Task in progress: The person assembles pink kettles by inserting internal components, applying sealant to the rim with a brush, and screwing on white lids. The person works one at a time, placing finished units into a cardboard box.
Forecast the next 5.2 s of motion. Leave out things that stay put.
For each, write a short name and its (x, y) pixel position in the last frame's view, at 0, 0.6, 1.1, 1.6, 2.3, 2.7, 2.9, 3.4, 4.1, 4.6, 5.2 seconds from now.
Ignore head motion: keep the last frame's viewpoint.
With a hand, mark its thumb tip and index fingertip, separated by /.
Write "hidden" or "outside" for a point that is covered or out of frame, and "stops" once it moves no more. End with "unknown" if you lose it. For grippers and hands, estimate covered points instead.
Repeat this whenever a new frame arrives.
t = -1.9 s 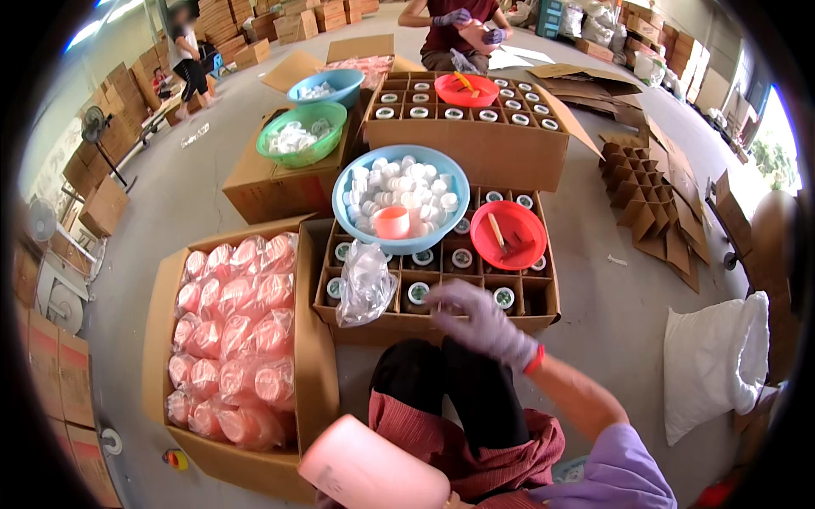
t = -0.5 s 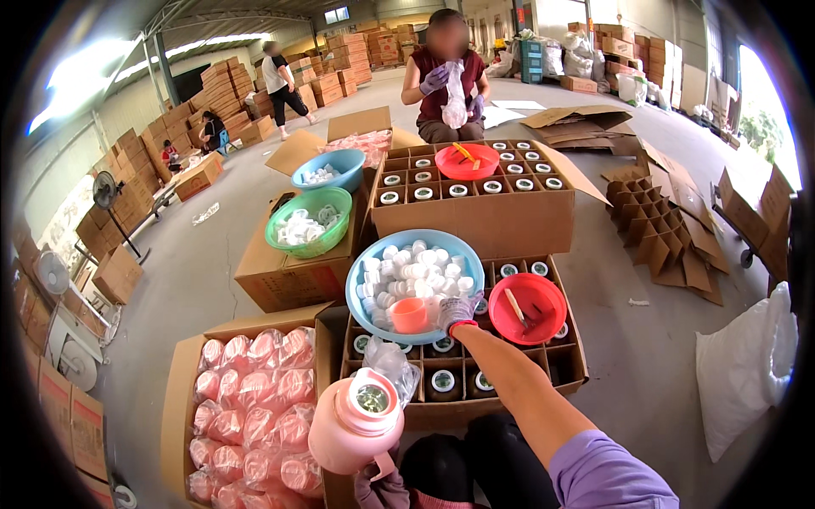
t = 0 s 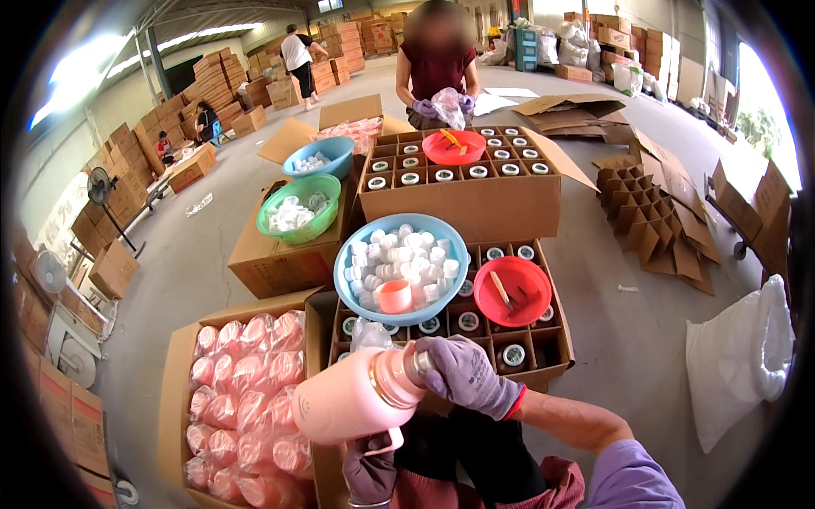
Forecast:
pink kettle with handle: (357, 397) (339, 398) (320, 396) (338, 397) (362, 387) (379, 408) (442, 467) outside stops
white plastic stopper: (422, 364) (379, 358) (354, 353) hidden hidden hidden hidden hidden hidden hidden hidden
pink cup-shaped lid: (393, 296) (393, 296) (396, 296) (403, 365) (484, 402) (507, 382) (482, 380) (464, 474) stops
clear plastic bag: (292, 454) (292, 454) (292, 454) (292, 454) (292, 454) (292, 454) (292, 454) (292, 454) (262, 452) (313, 368) (399, 390)
left hand: (353, 440)/(356, 424) (351, 446)/(347, 428) (325, 436)/(326, 422) (333, 442)/(336, 428) (363, 448)/(367, 431) (375, 460)/(370, 440) (399, 484)/(393, 460) (368, 494)/(358, 473) (241, 450)/(245, 451) (238, 297)/(254, 290) (353, 432)/(361, 412)
right hand: (423, 368)/(420, 341) (397, 372)/(392, 336) (399, 302)/(407, 285) (425, 382)/(390, 355) (472, 423)/(474, 389) (493, 377)/(475, 341) (487, 360)/(449, 369) (468, 457)/(441, 444) (454, 423)/(432, 415) (375, 445)/(352, 368) (482, 367)/(487, 341)

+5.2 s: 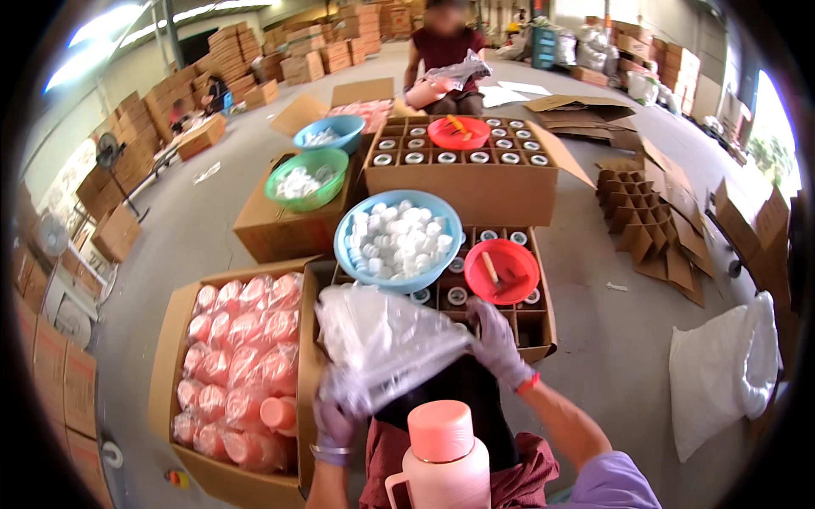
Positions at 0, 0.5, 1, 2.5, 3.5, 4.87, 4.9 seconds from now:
pink kettle with handle: (446, 481) (427, 469) (433, 485) (301, 461) (279, 454) stops
pink cup-shaped lid: (441, 430) (418, 446) (397, 452) hidden hidden hidden hidden
clear plastic bag: (386, 344) (408, 427) (410, 463) (300, 459) (279, 453) stops
pink kettle with handle: (284, 419) (284, 419) (284, 419) (284, 419) (444, 484) (444, 432) (443, 432)
pink cup-shaped lid: (275, 412) (275, 412) (275, 412) (275, 412) (432, 430) (488, 276) (488, 276)
left hand: (339, 383)/(349, 366) (405, 482)/(395, 452) (387, 505)/(383, 485) (291, 431)/(286, 427) (401, 414)/(415, 395) (433, 456)/(416, 396) (432, 455)/(416, 398)
right hand: (465, 332)/(471, 309) outside/(486, 500) outside (328, 488)/(310, 471) (451, 434)/(443, 405) (505, 319)/(510, 310) (505, 321)/(509, 313)

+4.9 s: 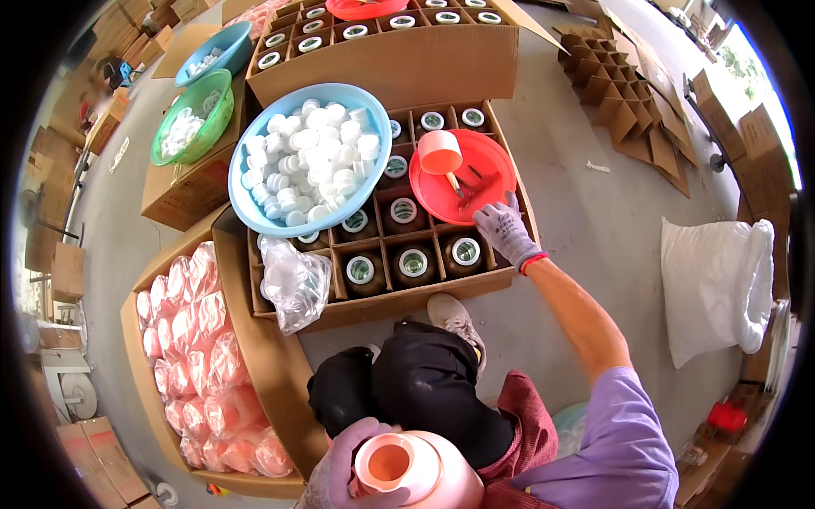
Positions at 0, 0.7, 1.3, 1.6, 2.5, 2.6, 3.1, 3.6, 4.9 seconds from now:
pink kettle with handle: (418, 473) (407, 480) (247, 418) (278, 437) (294, 453) (294, 446) (302, 456) (302, 465) (405, 483)
wooden-handled pick tool: (455, 183) hidden hidden (476, 172) (430, 477) (431, 472) (423, 484) outside (418, 330)
left hand: (412, 494)/(374, 420) (408, 498)/(388, 437) (243, 504)/(209, 400) outside/(190, 404) (389, 444)/(351, 452) (389, 443)/(358, 451) (397, 457)/(353, 472) (378, 465)/(315, 483) (297, 504)/(322, 452)
right hand: (476, 228)/(478, 216) (462, 191)/(454, 184) (463, 172)/(448, 165) (489, 166)/(487, 162) (456, 461)/(440, 447) (455, 457)/(444, 444) (429, 482)/(436, 477) (390, 505)/outside (466, 503)/(442, 444)

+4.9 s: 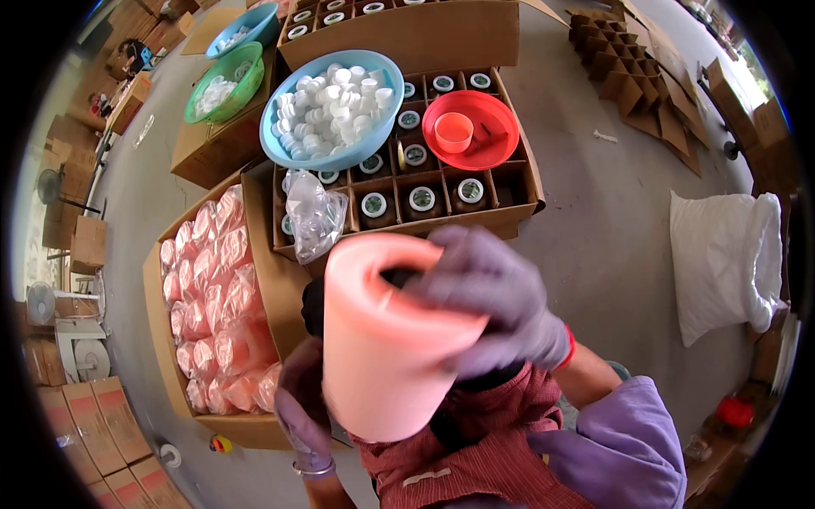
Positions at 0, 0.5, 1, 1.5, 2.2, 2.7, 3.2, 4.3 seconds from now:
pink kettle with handle: (388, 350) (405, 408) (403, 420) (403, 420) (396, 349) (389, 338) (390, 332) (404, 393)
pink round base with black plug: (401, 290) (389, 356) (389, 341) (381, 223) (487, 125) (493, 121) stops
silver glass flask liner: (415, 157) (415, 157) (415, 157) (415, 157) (415, 157) (415, 157) (406, 158) (348, 282)
left hand: (282, 390)/(318, 346) (327, 372)/(347, 336) (369, 387)/(366, 332) (376, 294)/(360, 246) (359, 392)/(365, 361) (373, 402)/(372, 374) (354, 397)/(372, 369) (294, 255)/(317, 217)
right hand: (446, 365)/(423, 287) (460, 399)/(431, 367) (439, 391)/(404, 335) (387, 220)/(378, 189) (486, 122)/(501, 118) (433, 183)/(432, 167) (420, 163)/(410, 148) (489, 325)/(451, 264)

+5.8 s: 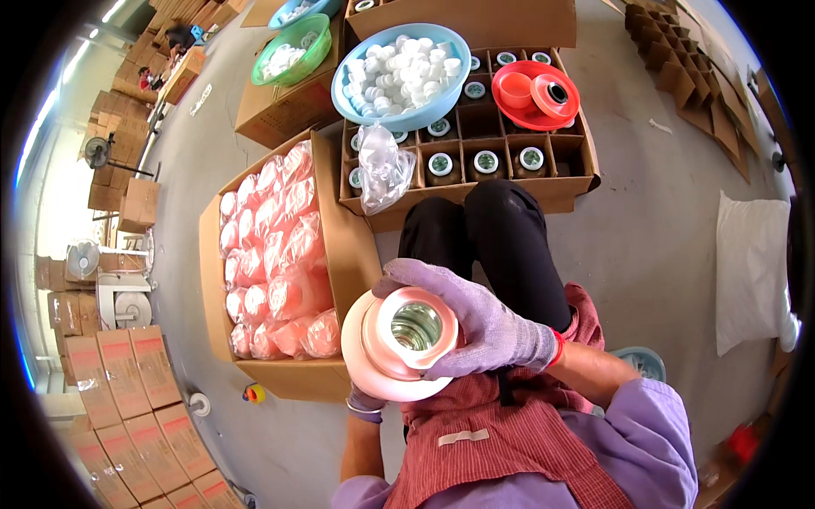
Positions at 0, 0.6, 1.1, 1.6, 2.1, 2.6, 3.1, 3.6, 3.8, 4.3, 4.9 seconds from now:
pink kettle with handle: (397, 344) (425, 278) (473, 317) (466, 326) (466, 326) (476, 356) (524, 353) (489, 300) (493, 250) (489, 259) (422, 251)
pink round base with black plug: (553, 95) (553, 95) (554, 98) (461, 124) (444, 282) (466, 312) (557, 317) (573, 281) (580, 242) (573, 234) (475, 220)
silver glass flask liner: (415, 327) (439, 306) (463, 285) (455, 275) hidden hidden hidden hidden hidden hidden hidden
left hand: (379, 342)/(378, 325) (375, 280)/(386, 236) (466, 315)/(458, 275) (489, 178)/(458, 104) (446, 324)/(449, 273) (445, 346)/(450, 289) (495, 322)/(513, 307) (417, 281)/(435, 256) (453, 272)/(455, 237) (428, 246)/(435, 226) (333, 253)/(337, 238)
right hand: (428, 375)/(395, 266) (506, 343)/(506, 298) (560, 107)/(554, 85) (454, 130)/(442, 101) (456, 231)/(437, 220) (458, 307)/(429, 265) (556, 344)/(542, 302) (561, 252)/(541, 185) (533, 228)/(535, 170) (550, 219)/(523, 170) (489, 215)/(458, 154)

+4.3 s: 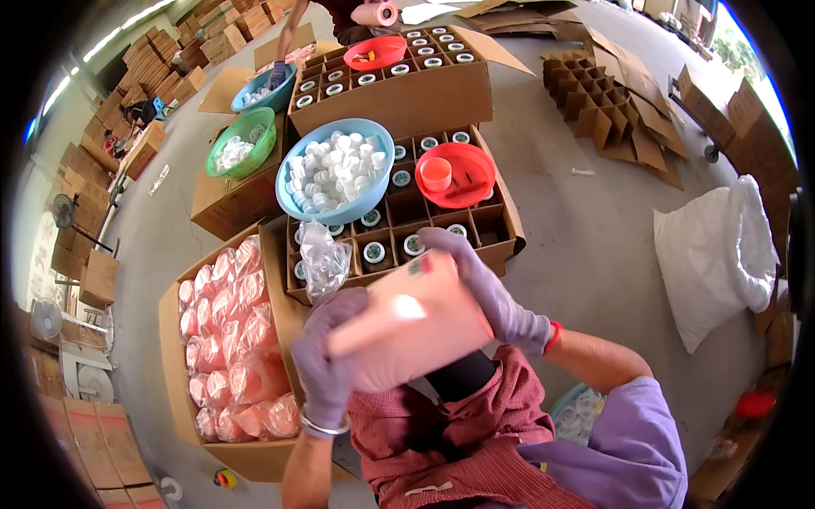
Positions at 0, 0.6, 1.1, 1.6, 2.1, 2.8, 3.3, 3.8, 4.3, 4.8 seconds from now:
pink kettle with handle: (405, 324) (352, 325) (322, 378) (325, 358) (342, 360) (359, 402) (279, 354) (294, 351) (291, 332) (288, 320)
wooden-handled pick tool: hidden hidden hidden hidden hidden hidden hidden hidden (431, 188) (481, 178)
pink round base with black plug: (471, 293) (394, 262) (325, 321) (322, 297) (354, 322) (352, 331) hidden hidden hidden hidden
silver glass flask liner: hidden hidden hidden hidden hidden hidden (305, 396) (340, 381) (328, 351) (302, 318)
red two-pronged wrench: (465, 186) (465, 186) (470, 191) (388, 272) (362, 303) (465, 189) (462, 176) stops
left hand: (351, 319)/(358, 304) (280, 331)/(283, 320) (267, 361)/(276, 350) (301, 314)/(318, 305) (301, 343)/(302, 334) (299, 389)/(298, 355) (288, 390)/(281, 382) (292, 370)/(292, 364) (321, 350)/(308, 343) (311, 346)/(307, 344)
right hand: (446, 284)/(422, 249) (401, 290)/(372, 243) (471, 188)/(470, 187) (389, 287)/(375, 281) (369, 321)/(368, 302) (471, 190)/(467, 186) (413, 219)/(413, 215) (421, 251)/(421, 253) (437, 191)/(436, 194) (434, 171)/(433, 161)

